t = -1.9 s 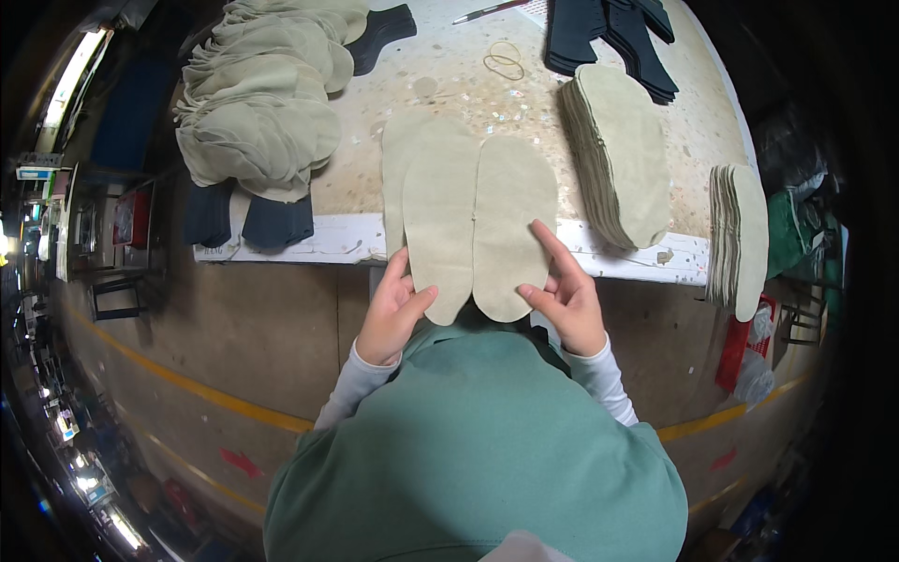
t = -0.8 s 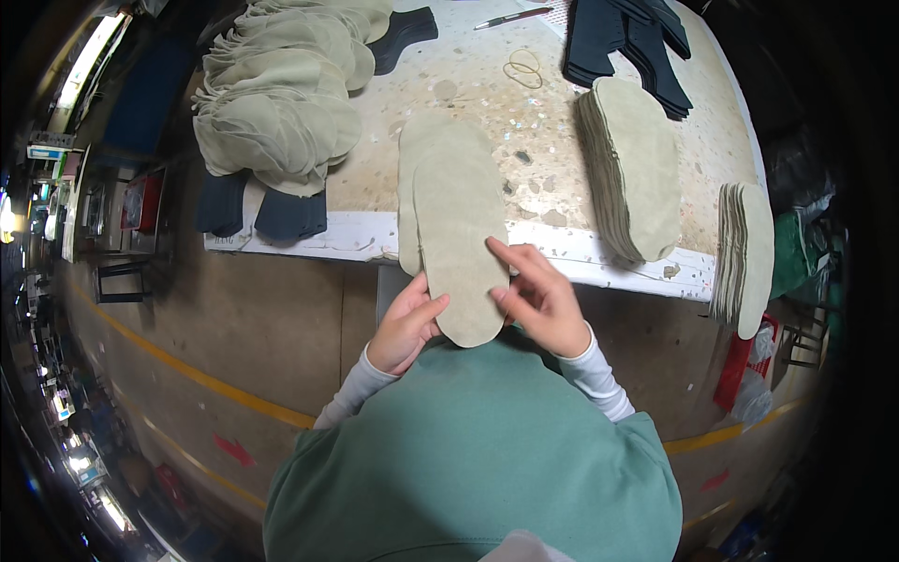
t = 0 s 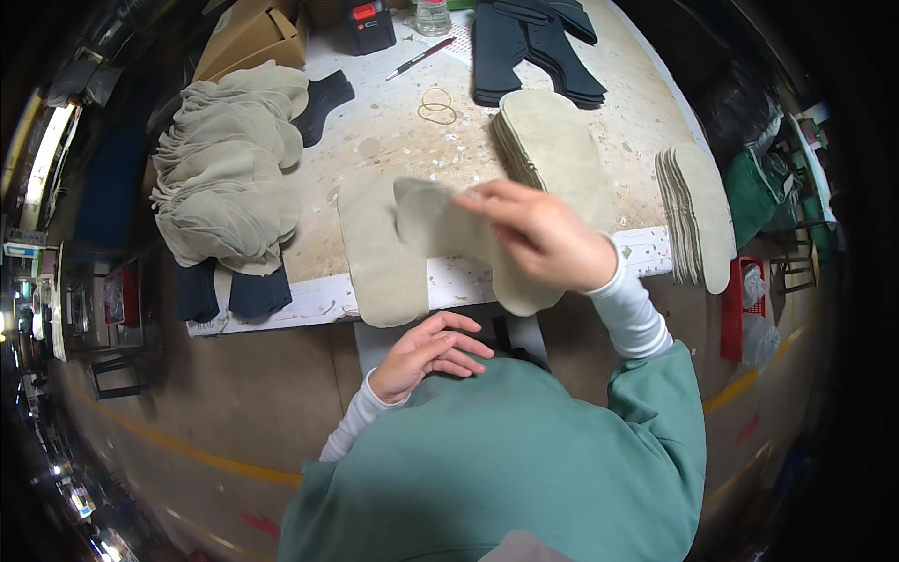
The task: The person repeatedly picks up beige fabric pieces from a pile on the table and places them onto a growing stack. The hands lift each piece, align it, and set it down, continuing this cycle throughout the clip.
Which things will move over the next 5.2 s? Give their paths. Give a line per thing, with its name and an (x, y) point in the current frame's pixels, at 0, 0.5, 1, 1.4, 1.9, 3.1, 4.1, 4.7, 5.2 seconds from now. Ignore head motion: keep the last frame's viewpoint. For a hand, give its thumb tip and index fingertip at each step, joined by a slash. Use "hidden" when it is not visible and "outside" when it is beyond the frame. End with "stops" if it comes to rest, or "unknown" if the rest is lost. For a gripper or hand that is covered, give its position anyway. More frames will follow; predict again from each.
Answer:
beige insole-shaped fabric piece: (475, 239) (559, 163) stops
beige insole-shaped fabric piece: (382, 250) (382, 250) (382, 250) (387, 245) (382, 252) (380, 260) (464, 241) (481, 238) (387, 252)
beige insole-shaped fabric piece: hidden hidden hidden (384, 256) (390, 259) (395, 266) (397, 258) (401, 262) (402, 282)
left hand: (451, 333)/(471, 326) (362, 327)/(370, 331) (343, 305)/(336, 282) (368, 303)/(350, 266) (380, 326)/(360, 294) (418, 336)/(432, 325) (389, 333)/(393, 310) (406, 313)/(385, 273) (383, 309)/(403, 288)
right hand: (513, 230)/(460, 194) (585, 176)/(584, 134) (583, 188)/(585, 138) (606, 223)/(617, 168) (531, 196)/(532, 146) (403, 230)/(399, 195) (504, 277)/(497, 222) (491, 263)/(502, 178) (432, 286)/(419, 217)

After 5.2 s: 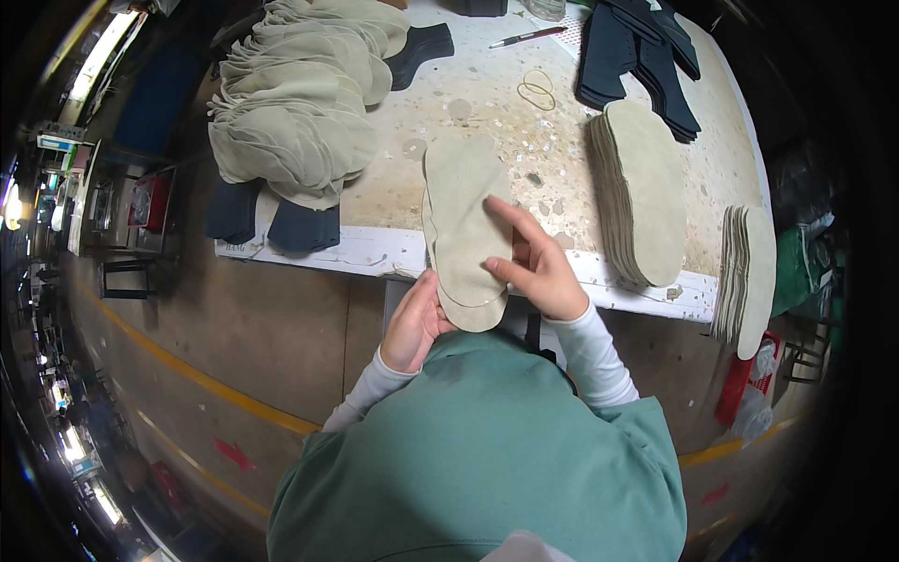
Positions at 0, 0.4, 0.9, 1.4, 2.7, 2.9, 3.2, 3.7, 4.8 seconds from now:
beige insole-shaped fabric piece: (471, 222) (466, 237) (466, 243) (543, 252) (653, 187) (652, 189) (646, 187) (683, 217) (741, 263)
beige insole-shaped fabric piece: (458, 253) (463, 244) (467, 247) (532, 256) hidden hidden hidden hidden hidden
neat stack of beige fabric pieces: (639, 194) (639, 194) (639, 194) (639, 194) (639, 194) (639, 194) (633, 190) (668, 214) (724, 262)
left hand: (433, 276)/(456, 259) (441, 280)/(456, 258) (457, 293)/(457, 260) (487, 307)/(504, 298) (466, 288)/(480, 287) (478, 297)/(493, 287) (568, 216)/(557, 172) (642, 220)/(624, 179) (452, 163)/(468, 151)
right hand: (491, 266)/(495, 193) (489, 299)/(492, 220) (511, 284)/(514, 227) (569, 243)/(531, 195) (671, 238)/(678, 190) (669, 251)/(679, 203) (657, 238)/(671, 214) (670, 280)/(691, 261) (690, 277)/(725, 255)

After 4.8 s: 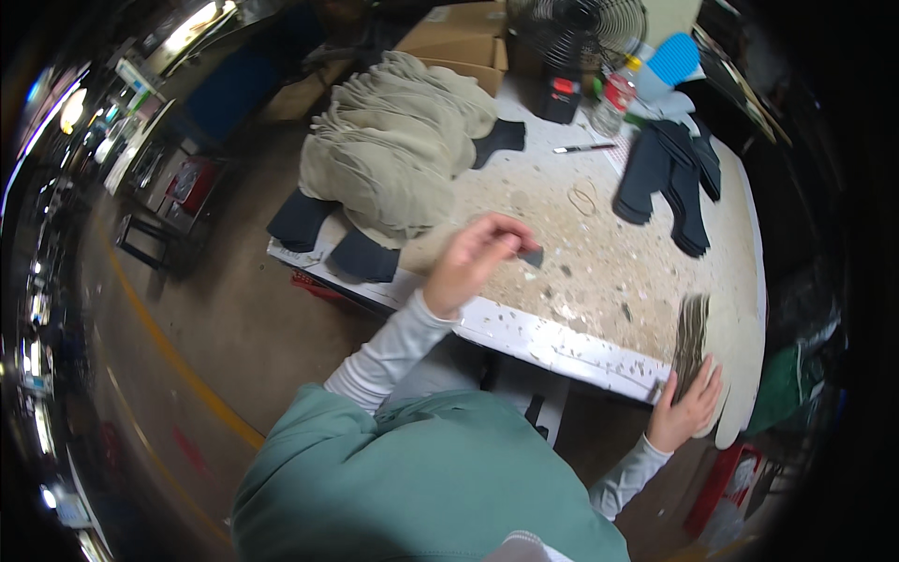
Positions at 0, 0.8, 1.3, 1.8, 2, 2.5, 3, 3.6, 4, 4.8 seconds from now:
loose bundle of beige fabric pieces: (379, 183) (364, 184) (356, 181) (433, 237) (477, 257) (488, 267) (495, 267) (462, 263) (451, 253) (454, 244)
thin yellow rubber band: hidden hidden hidden (403, 202) (472, 235) (511, 227) (511, 225) (502, 182) (518, 154) (577, 188)
beige insole-shaped fabric piece: hidden hidden hidden (423, 212) (469, 239) (491, 245) (498, 240) (469, 239) (461, 229) (468, 222)
left hand: (512, 240)/(525, 234) (339, 216)/(332, 199) (338, 227)/(336, 209) (377, 312)/(408, 241) (429, 225)/(456, 210) (467, 250)/(465, 225) (487, 310)/(470, 270) (412, 259)/(413, 233) (393, 256)/(399, 231) (435, 285)/(440, 249)
right hand: (680, 373)/(713, 353) (377, 174)/(401, 132) (359, 199)/(366, 137) (474, 229)/(475, 170) (508, 278)/(527, 226) (537, 242)/(537, 232) (536, 231)/(539, 230) (519, 180)/(523, 187) (535, 141)/(538, 147) (582, 186)/(586, 181)

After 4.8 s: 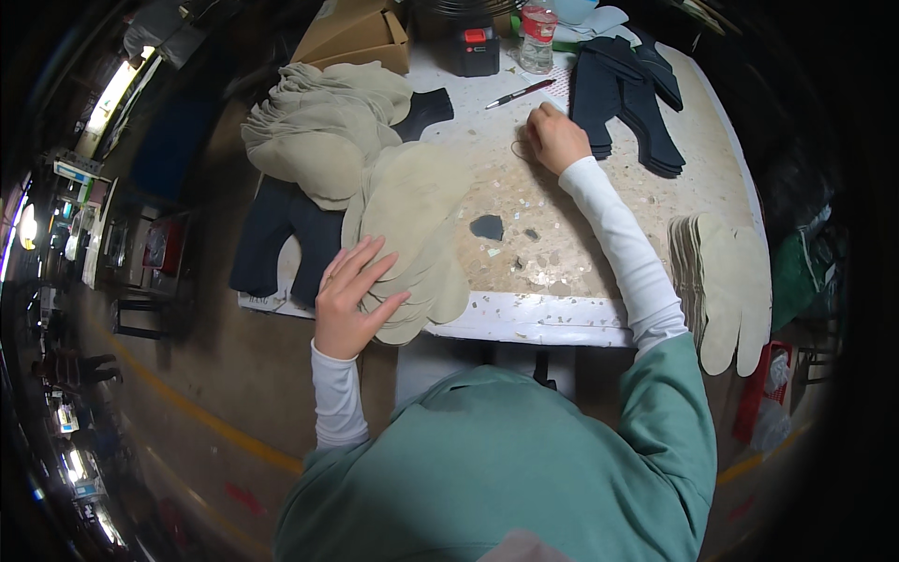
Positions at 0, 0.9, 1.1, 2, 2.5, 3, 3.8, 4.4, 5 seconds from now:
beige insole-shaped fabric piece: (410, 218) (500, 261) (501, 259) (508, 262) (570, 268) (573, 253) (573, 253) (542, 226) (593, 234)
beige insole-shaped fabric piece: hidden (458, 256) (465, 250) (490, 282) (507, 275) (510, 279) (586, 267) (578, 266) (619, 255)
left hand: (398, 292)/(390, 255) (492, 330)/(493, 328) (458, 342)/(462, 349) (502, 343)/(518, 360) (489, 344)/(499, 362) (476, 352)/(492, 363) (520, 345)/(530, 302) (351, 272)/(364, 257) (415, 270)/(411, 253)
right hand: (528, 134)/(532, 127) (522, 288)/(517, 270) (485, 342)/(470, 308) (534, 311)/(524, 271) (603, 331)/(606, 296) (518, 290)/(513, 248) (584, 313)/(600, 260) (592, 282)/(598, 250) (646, 258)/(652, 221)

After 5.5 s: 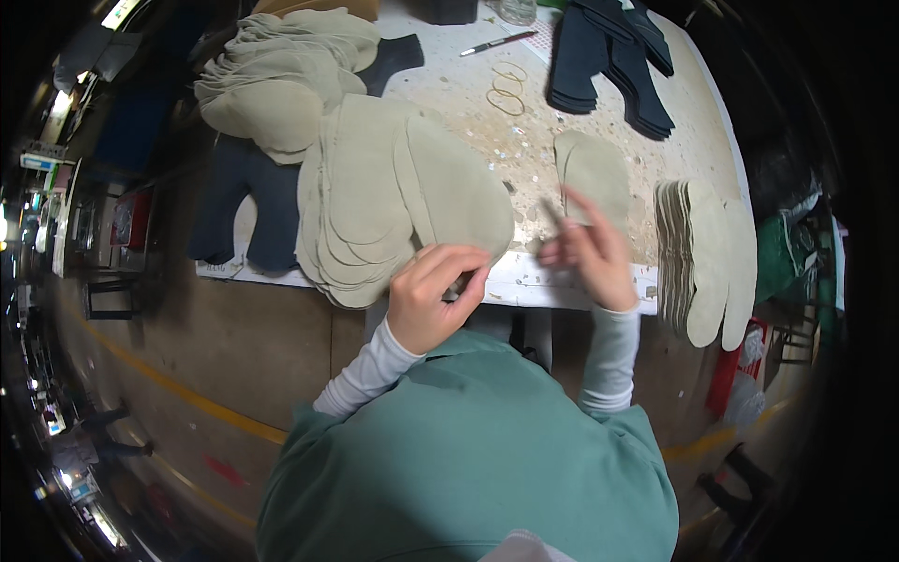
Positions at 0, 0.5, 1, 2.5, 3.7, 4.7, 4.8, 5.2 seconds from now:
beige insole-shaped fabric piece: (459, 190) (486, 223) (541, 224) (471, 249) (599, 208) stops
beige insole-shaped fabric piece: (412, 190) (443, 226) (471, 228) (463, 257) (580, 211) hidden hidden hidden
left hand: (479, 271)/(479, 261) (448, 309)/(459, 307) (453, 287)/(447, 245) (457, 304)/(455, 265) unknown
right hand: (567, 224)/(561, 191) (515, 228)/(519, 188) (563, 240)/(569, 194) (483, 311)/(488, 244) (610, 221)/(618, 186) (576, 229)/(578, 188) stops

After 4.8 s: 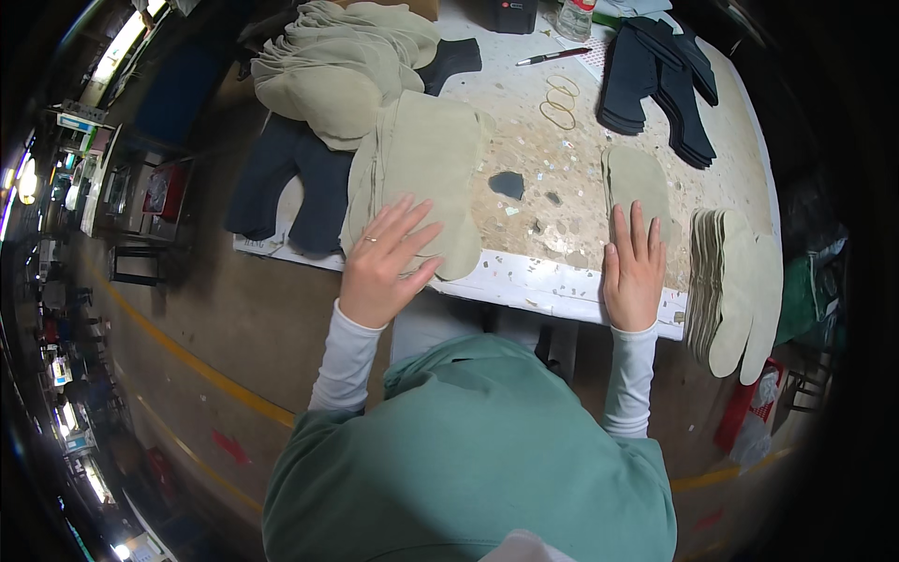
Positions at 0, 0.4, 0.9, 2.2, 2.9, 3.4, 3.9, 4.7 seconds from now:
beige insole-shaped fabric piece: (427, 169) (427, 166) (459, 187) (570, 232) (574, 218) (514, 255) (513, 257) (629, 222)
beige insole-shaped fabric piece: hidden hidden (399, 178) (503, 223) (512, 253) (510, 259) (510, 259) (626, 224)
left hand: (428, 253)/(430, 230) (441, 255)/(446, 226) (462, 283)/(473, 270) (466, 303)/(476, 296) (491, 316)/(496, 265) (493, 312)/(503, 283) (498, 317)/(510, 288) (506, 307)/(521, 318)
right hand: (614, 248)/(619, 208) (612, 247)/(619, 209) (513, 219)/(513, 171) (591, 265)/(602, 212) (597, 277)/(586, 223) (514, 320)/(538, 244) (565, 286)/(581, 243) (649, 242)/(663, 207)

